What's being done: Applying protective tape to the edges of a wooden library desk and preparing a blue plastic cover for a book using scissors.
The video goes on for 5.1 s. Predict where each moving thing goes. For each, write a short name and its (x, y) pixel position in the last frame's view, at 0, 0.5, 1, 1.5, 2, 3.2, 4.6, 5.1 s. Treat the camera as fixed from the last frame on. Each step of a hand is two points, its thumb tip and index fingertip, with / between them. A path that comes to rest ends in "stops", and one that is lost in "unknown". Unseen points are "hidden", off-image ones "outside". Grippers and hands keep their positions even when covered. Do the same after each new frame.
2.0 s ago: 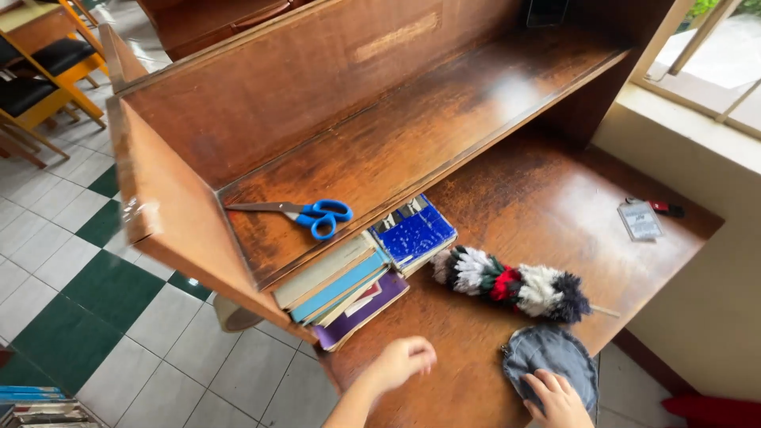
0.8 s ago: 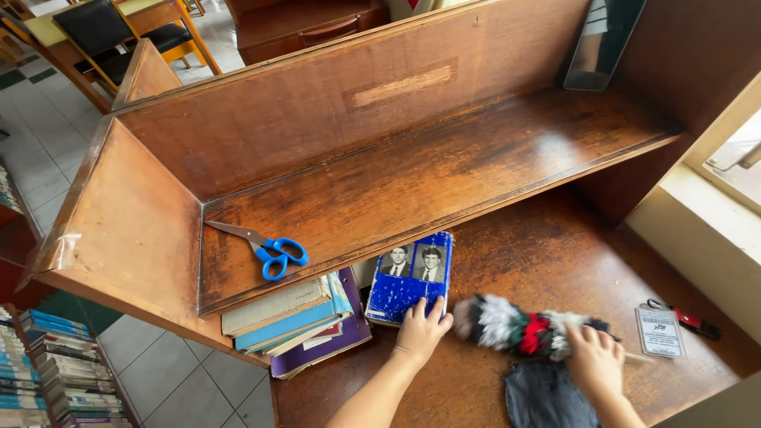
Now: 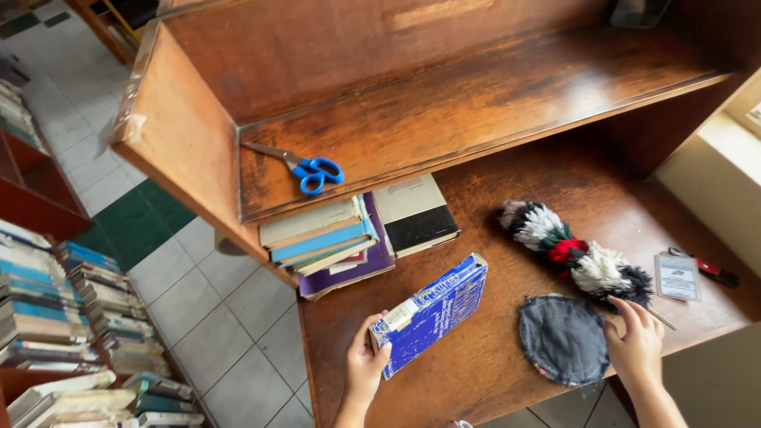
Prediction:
blue hardcover book: (430, 314) (395, 352) (333, 375) stops
blue-handled scissors: (300, 165) (300, 165) (300, 165) (300, 165) (309, 171) (161, 317) (294, 172) (183, 201)
roll of clear packing tape: (228, 244) (228, 244) (228, 244) (219, 237) (236, 233) (164, 287) (128, 355) (108, 345)
left hand: (390, 342)/(381, 316) (344, 376)/(339, 345) (286, 371)/(290, 355) (174, 225)/(180, 215) (212, 251)/(212, 225) (140, 274)/(152, 256) (99, 343)/(124, 320) (81, 352)/(110, 310)
right hand: (605, 322)/(607, 296) (466, 326)/(470, 296) (415, 328)/(418, 308) (311, 230)/(302, 227) (324, 189)/(333, 171) (180, 340)/(200, 344) (322, 183)/(336, 184) (162, 291)/(183, 293)

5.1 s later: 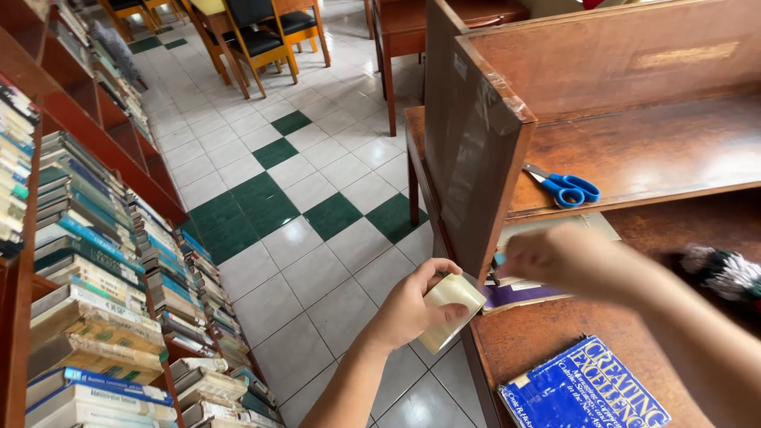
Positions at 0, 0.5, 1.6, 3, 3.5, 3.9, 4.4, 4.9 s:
blue-handled scissors: (559, 185) (559, 185) (559, 185) (554, 183) (570, 194) (623, 249) (687, 371) outside
roll of clear packing tape: (449, 313) (473, 266) (446, 176) (458, 199) stops
left hand: (470, 311)/(461, 279) (445, 276)/(449, 240) (439, 120)/(439, 135) (465, 164)/(464, 153) (441, 177)/(442, 163) (429, 202)/(431, 187) (402, 206)/(403, 203) (404, 214)/(399, 208)
right hand: (507, 268)/(516, 275) (486, 236)/(496, 241) (527, 103)/(546, 115) (575, 189)/(578, 177) (589, 212)/(603, 207) (656, 271)/(642, 282) (701, 402)/(685, 389) outside

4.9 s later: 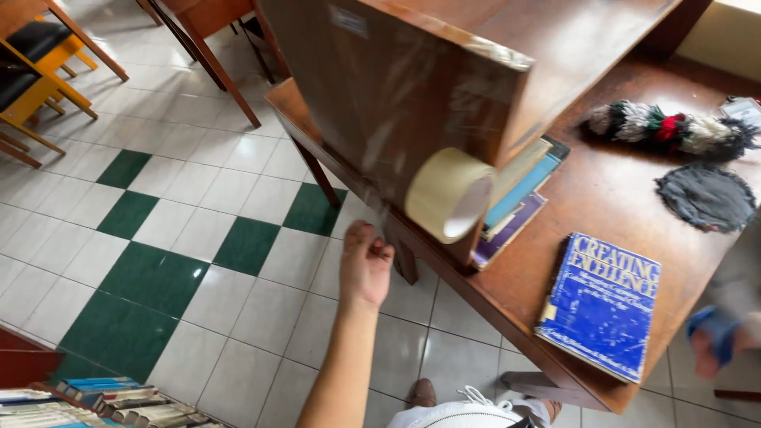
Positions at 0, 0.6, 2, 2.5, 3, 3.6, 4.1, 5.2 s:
blue hardcover book: (601, 304) (601, 304) (601, 304) (601, 304) (608, 300) (622, 311) (634, 316) (635, 316)
blue-handled scissors: (711, 331) (455, 285) (505, 272) stops
left hand: (368, 229)/(359, 225) (342, 233)/(341, 235) (445, 338)/(441, 329) (554, 333)/(547, 310) (592, 271)/(565, 272) (643, 299)/(617, 281) (687, 290)/(669, 262) (687, 264)/(680, 270)
right hand: (689, 339)/(687, 335) (449, 322)/(478, 330) (507, 288)/(506, 277) (596, 321)/(595, 321) (642, 347)/(690, 308) (680, 340)/(694, 327) (714, 297)/(713, 296) (694, 290)/(699, 289)

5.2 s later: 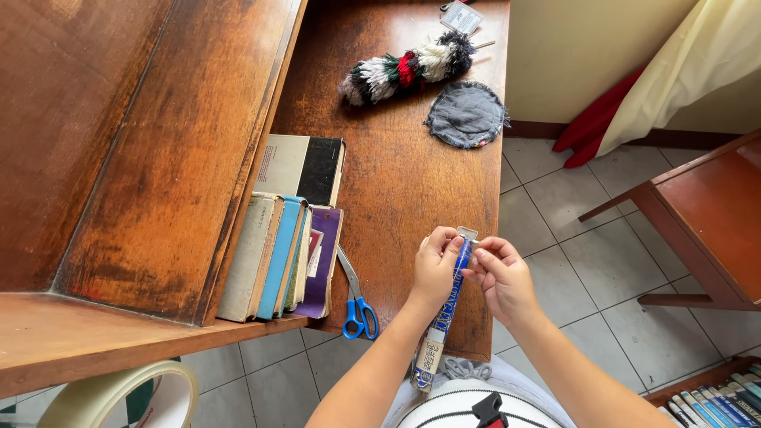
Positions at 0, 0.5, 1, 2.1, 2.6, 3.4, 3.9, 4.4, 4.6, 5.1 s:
blue hardcover book: (446, 309) (448, 308) (448, 308) (449, 309) (452, 310) (452, 308) (453, 309) (456, 311) (457, 313) (460, 322)
left hand: (458, 236)/(458, 241) (459, 233)/(459, 235) (460, 241)/(462, 239) (457, 236)/(459, 234) (460, 233)/(459, 231) (460, 229)/(459, 227) (457, 228)/(449, 224) (458, 229)/(457, 228) (461, 230)/(461, 231) (464, 231)/(465, 231)

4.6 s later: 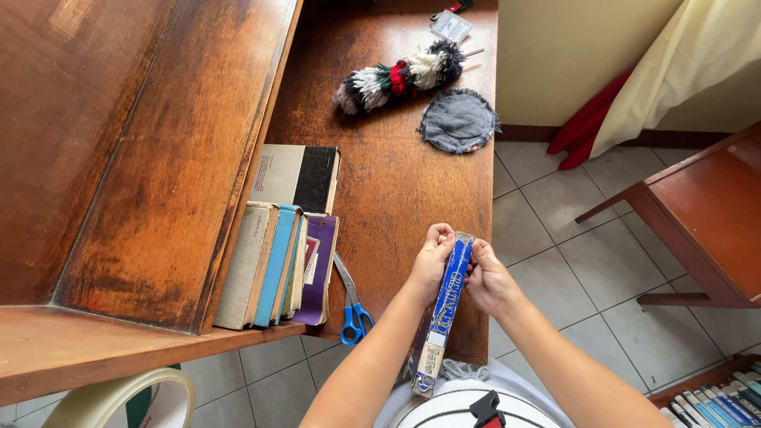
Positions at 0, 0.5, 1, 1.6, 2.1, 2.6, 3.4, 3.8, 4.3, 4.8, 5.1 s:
blue hardcover book: (442, 314) (445, 326) (436, 342) (418, 351) (423, 331) (423, 331) (444, 329) (441, 309) (452, 326) stops
blue-handled scissors: (353, 306) (353, 306) (353, 306) (353, 306) (349, 295) (424, 279) (536, 275) (496, 265) (502, 297) (502, 306) (503, 309)
left hand: (454, 235)/(454, 236) (456, 236)/(457, 236) (453, 233)/(453, 232) (447, 262)/(446, 243) (375, 317)/(354, 294) (431, 313)/(418, 267) (469, 257)/(450, 246) (437, 249)/(427, 230) (453, 268)/(448, 259) (458, 279)/(453, 266) (460, 279)/(454, 263)
right hand: (472, 240)/(474, 244) (473, 241)/(475, 245) (472, 229)/(470, 243) (465, 246)/(467, 249) (489, 289)/(491, 274) (484, 315)/(457, 308) (534, 319)/(531, 290) (498, 301)/(499, 275) (509, 331)/(502, 309) (504, 343)/(509, 324) (506, 345)/(518, 337)

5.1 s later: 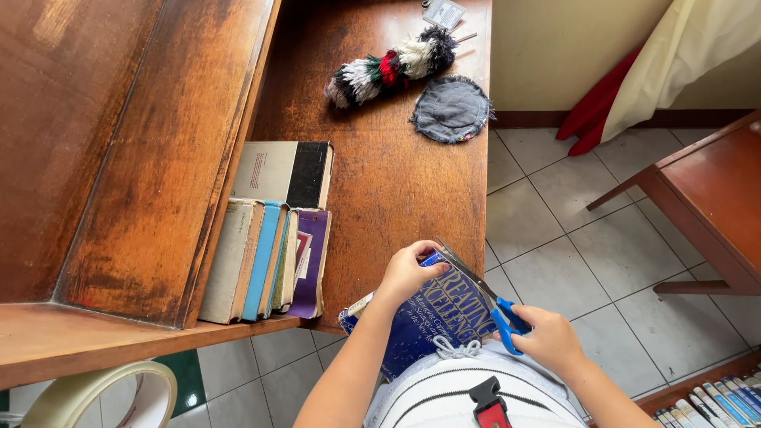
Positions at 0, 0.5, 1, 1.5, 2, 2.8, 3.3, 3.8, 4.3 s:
blue hardcover book: (428, 315) (428, 314) (424, 319) (384, 267) (361, 302) (359, 314) (337, 323) (352, 303) (378, 304)
blue-handled scissors: (492, 298) (511, 296) (526, 285) (482, 268) (462, 268) (461, 254) (435, 231) (411, 239) (411, 239)
left hand: (447, 268)/(442, 252) (447, 267)/(442, 255) (455, 277)/(447, 259) (405, 242)/(392, 238) (434, 365)/(417, 328) (430, 370)/(428, 347) (420, 374)/(407, 348) (324, 345)/(322, 335) (367, 355)/(370, 353)
right hand: (496, 334)/(510, 326) (514, 331)/(523, 323) (527, 309)/(517, 315) (483, 293)/(477, 288) (475, 295)/(468, 288) (481, 285)/(484, 264) (465, 253)/(466, 237) (425, 324)/(419, 283) (449, 298)/(445, 265)

